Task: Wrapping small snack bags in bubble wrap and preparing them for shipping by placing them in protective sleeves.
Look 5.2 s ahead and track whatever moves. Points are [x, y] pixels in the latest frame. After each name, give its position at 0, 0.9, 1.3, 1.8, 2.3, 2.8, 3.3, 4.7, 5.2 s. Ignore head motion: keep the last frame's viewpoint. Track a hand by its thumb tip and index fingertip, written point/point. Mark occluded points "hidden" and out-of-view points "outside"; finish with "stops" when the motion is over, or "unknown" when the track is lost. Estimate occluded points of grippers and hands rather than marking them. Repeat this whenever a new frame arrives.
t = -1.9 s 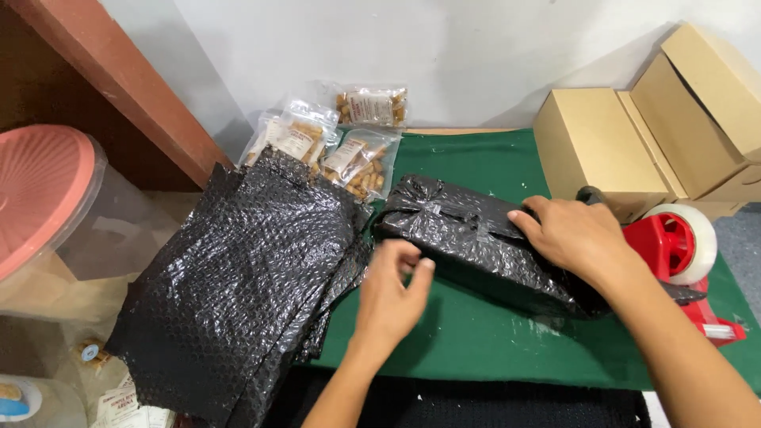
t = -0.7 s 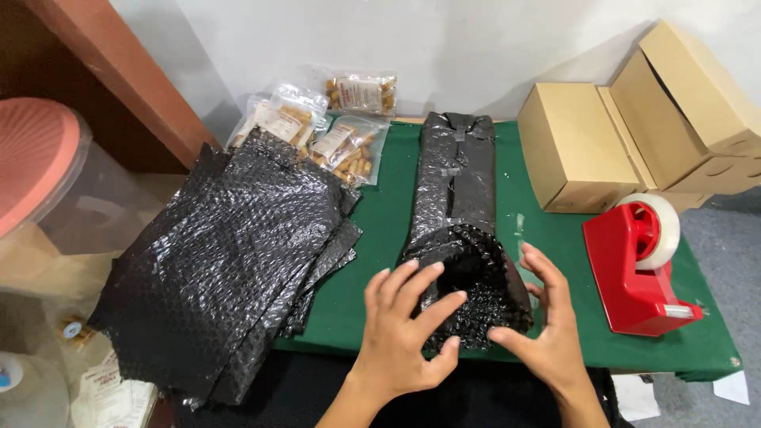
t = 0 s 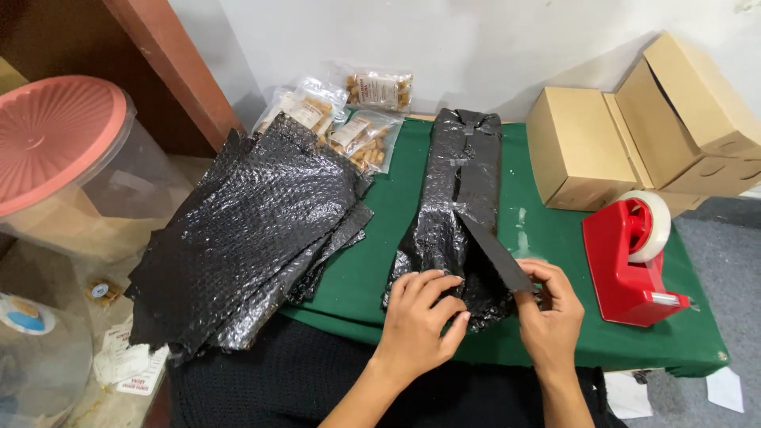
black bubble-wrapped box: [460, 207] [468, 209] [474, 209] [497, 204] [499, 205] [496, 205] [497, 196] [501, 185] [504, 177]
left hand: [465, 312]/[461, 312] [450, 280]/[465, 284] [445, 220]/[433, 200] [463, 217]/[454, 200] [467, 217]/[458, 202] [468, 217]/[458, 204] [467, 215]/[457, 201] [517, 258]/[510, 253] [539, 274]/[544, 259]
right hand: [521, 281]/[516, 270] [512, 247]/[513, 239] [488, 241]/[513, 211] [512, 243]/[529, 215] [514, 240]/[534, 214] [514, 241]/[534, 215] [513, 244]/[532, 216] [553, 263]/[539, 247] [556, 256]/[540, 241]

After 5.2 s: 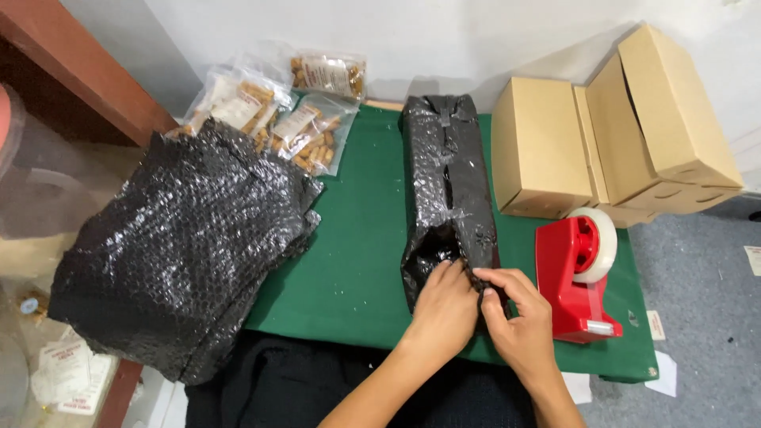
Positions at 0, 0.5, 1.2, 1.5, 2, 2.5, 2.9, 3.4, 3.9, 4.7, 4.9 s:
left hand: [478, 299]/[485, 281] [430, 263]/[411, 236] [422, 267]/[414, 236] [425, 269]/[417, 237] [420, 266]/[414, 235] [415, 271]/[412, 235] [433, 266]/[435, 256] [416, 273]/[416, 251] [426, 256]/[405, 226] [437, 261]/[434, 249] [429, 258]/[433, 249]
right hand: [491, 290]/[477, 273] [443, 275]/[444, 258] [444, 285]/[441, 266] [446, 287]/[443, 267] [446, 282]/[441, 265] [443, 278]/[443, 259] [473, 259]/[501, 232] [455, 271]/[455, 260] [433, 276]/[428, 259] [462, 264]/[494, 247] [483, 257]/[506, 248]

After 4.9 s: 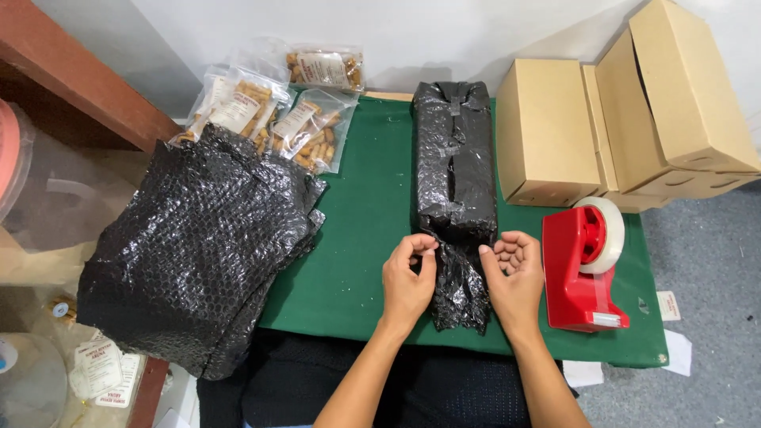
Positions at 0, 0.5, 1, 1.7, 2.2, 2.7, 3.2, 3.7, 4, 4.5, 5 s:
black bubble-wrapped box: [455, 178] [454, 171] [455, 169] [452, 167] [451, 161] [445, 169] [445, 172] [443, 170] [444, 170] [446, 173] [446, 176]
left hand: [430, 252]/[433, 243] [441, 250]/[449, 243] [453, 248]/[458, 241] [430, 277]/[453, 243] [435, 254]/[444, 244] [436, 265]/[442, 251] [427, 255]/[436, 255] [431, 256]/[434, 253] [430, 263]/[424, 241] [428, 244]/[427, 217] [426, 231]/[428, 213]
right hand: [486, 248]/[508, 238] [479, 248]/[484, 239] [464, 246]/[460, 244] [471, 247]/[462, 242] [467, 272]/[455, 231] [465, 269]/[449, 251] [448, 265]/[453, 247] [439, 253]/[442, 243] [438, 247]/[443, 238] [437, 242]/[440, 234] [434, 237]/[440, 216]

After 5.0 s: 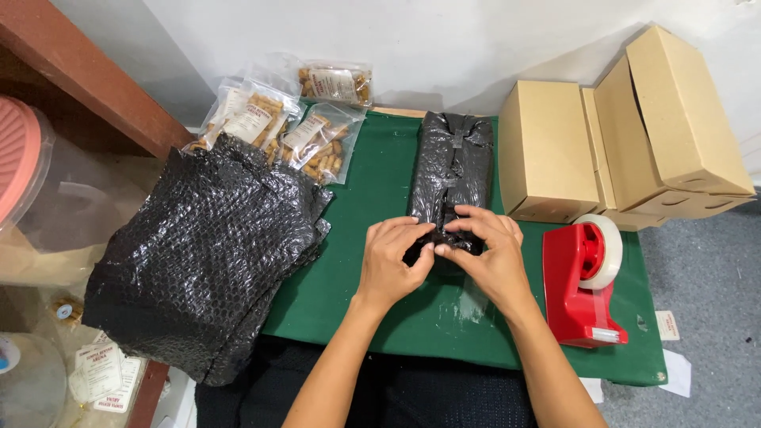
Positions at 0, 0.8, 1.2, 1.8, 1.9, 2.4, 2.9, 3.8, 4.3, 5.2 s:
black bubble-wrapped box: [452, 191] [453, 191] [453, 190] [452, 188] [453, 187] [459, 187] [459, 186] [454, 188] [437, 210] [438, 248]
left hand: [432, 244]/[434, 226] [434, 245]/[438, 237] [433, 245]/[439, 238] [452, 257]/[454, 240] [454, 259]/[453, 240] [453, 257]/[454, 243] [452, 256]/[453, 243] [449, 256]/[453, 242] [393, 272]/[390, 255] [364, 266]/[369, 249]
right hand: [439, 250]/[445, 230] [456, 232]/[460, 226] [451, 243]/[450, 240] [500, 237]/[498, 220] [550, 249]/[550, 233] [612, 325]/[597, 314] [612, 350]/[609, 358] [519, 335]/[515, 340] [413, 338]/[415, 343] [525, 242]/[527, 250]

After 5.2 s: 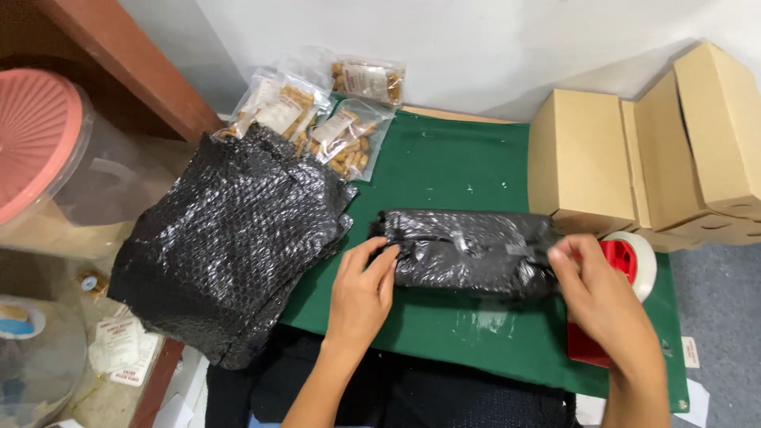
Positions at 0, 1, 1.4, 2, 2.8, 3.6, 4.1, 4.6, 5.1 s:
black bubble-wrapped box: [466, 252] [472, 261] [474, 262] [478, 264] stops
left hand: [390, 264]/[396, 247] [427, 295]/[413, 258] [428, 294]/[411, 258] [422, 272]/[413, 256] [428, 253]/[429, 253] [429, 253]/[430, 251] [429, 252]/[431, 249] [439, 262]/[425, 246] [441, 263]/[426, 243]
right hand: [557, 254]/[557, 262] [415, 245]/[408, 226] [424, 249]/[415, 221] [424, 249]/[423, 226] [444, 242]/[435, 225] [439, 248]/[430, 243] [435, 247]/[426, 242] [442, 247]/[445, 252] [464, 247]/[445, 251]

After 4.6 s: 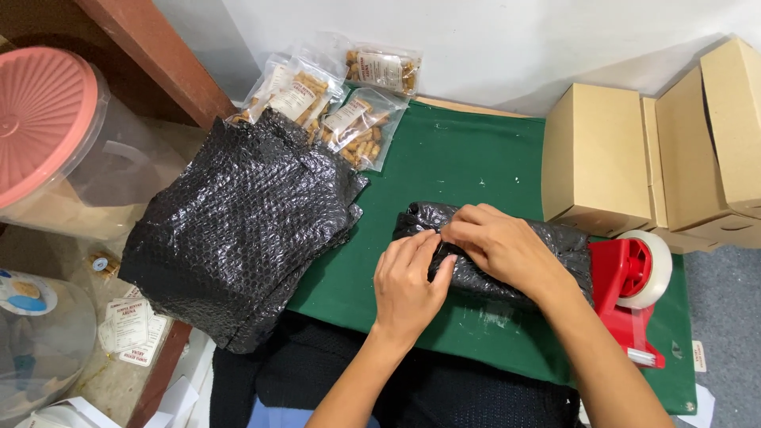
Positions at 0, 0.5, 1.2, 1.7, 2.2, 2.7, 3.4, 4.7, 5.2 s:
black bubble-wrapped box: [493, 254] [493, 254] [490, 257] [489, 271] [476, 287] [475, 241] [473, 207] [491, 103] [486, 108]
left hand: [451, 255]/[438, 238] [453, 256]/[439, 235] [380, 263]/[384, 238] [372, 271]/[377, 242] [361, 269]/[373, 250] [350, 236]/[354, 204] [414, 224]/[382, 193] [473, 124]/[419, 114] [579, 219]/[557, 183]
right hand: [455, 240]/[457, 245] [477, 240]/[458, 244] [568, 304]/[591, 266] [581, 310]/[620, 265] [546, 356]/[576, 267] [565, 266]/[629, 234] [518, 290]/[560, 255] [525, 150]/[572, 127] [573, 238]/[612, 217]

